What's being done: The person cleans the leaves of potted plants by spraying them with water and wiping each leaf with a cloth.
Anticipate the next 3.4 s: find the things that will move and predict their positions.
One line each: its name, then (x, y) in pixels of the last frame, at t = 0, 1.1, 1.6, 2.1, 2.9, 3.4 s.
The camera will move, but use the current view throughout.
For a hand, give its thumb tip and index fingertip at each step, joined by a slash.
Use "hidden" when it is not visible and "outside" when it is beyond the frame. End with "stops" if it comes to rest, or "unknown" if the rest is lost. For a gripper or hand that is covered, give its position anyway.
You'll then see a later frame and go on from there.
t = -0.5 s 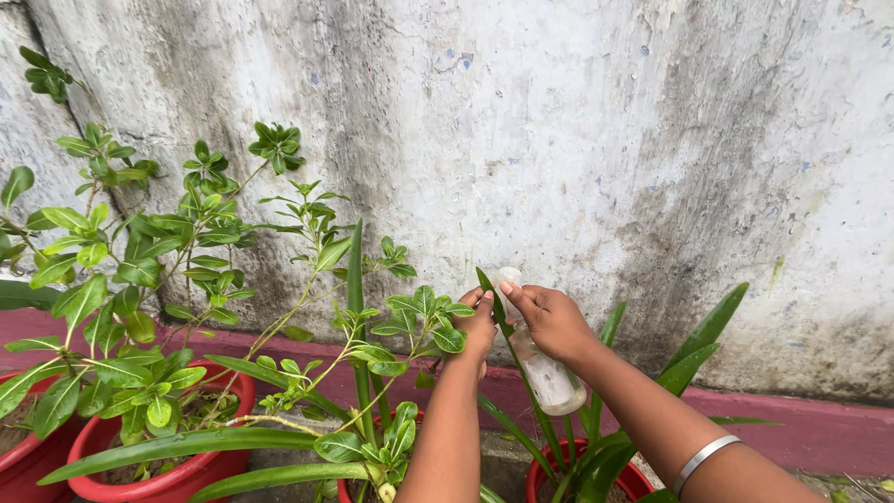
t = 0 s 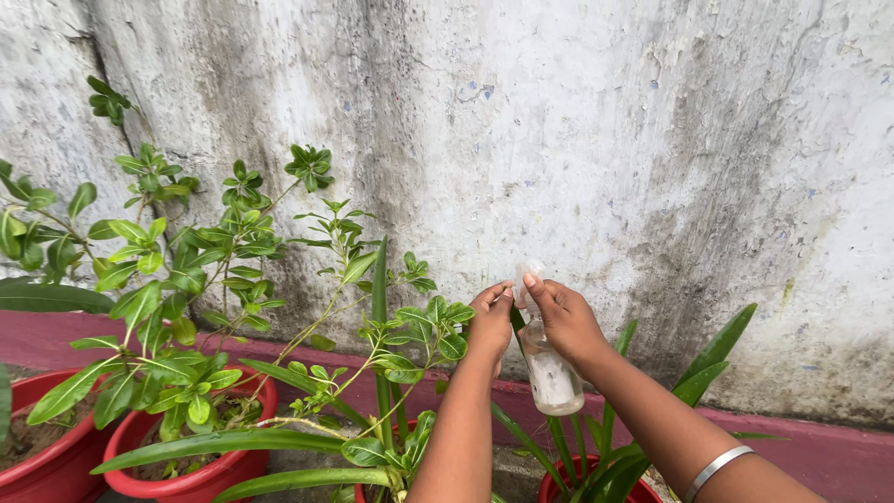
clear plastic spray bottle: (548, 358) (495, 361) (433, 476) (449, 484) (417, 474) (418, 485)
left hand: (509, 293)/(513, 286) (324, 370)/(324, 353) (294, 424)/(289, 411) outside (372, 500)/(374, 460) outside/(369, 480)
right hand: (528, 276)/(517, 304) (473, 261)/(458, 300) (405, 370)/(398, 394) (413, 377)/(406, 410) (389, 385)/(378, 422) (383, 392)/(372, 425)

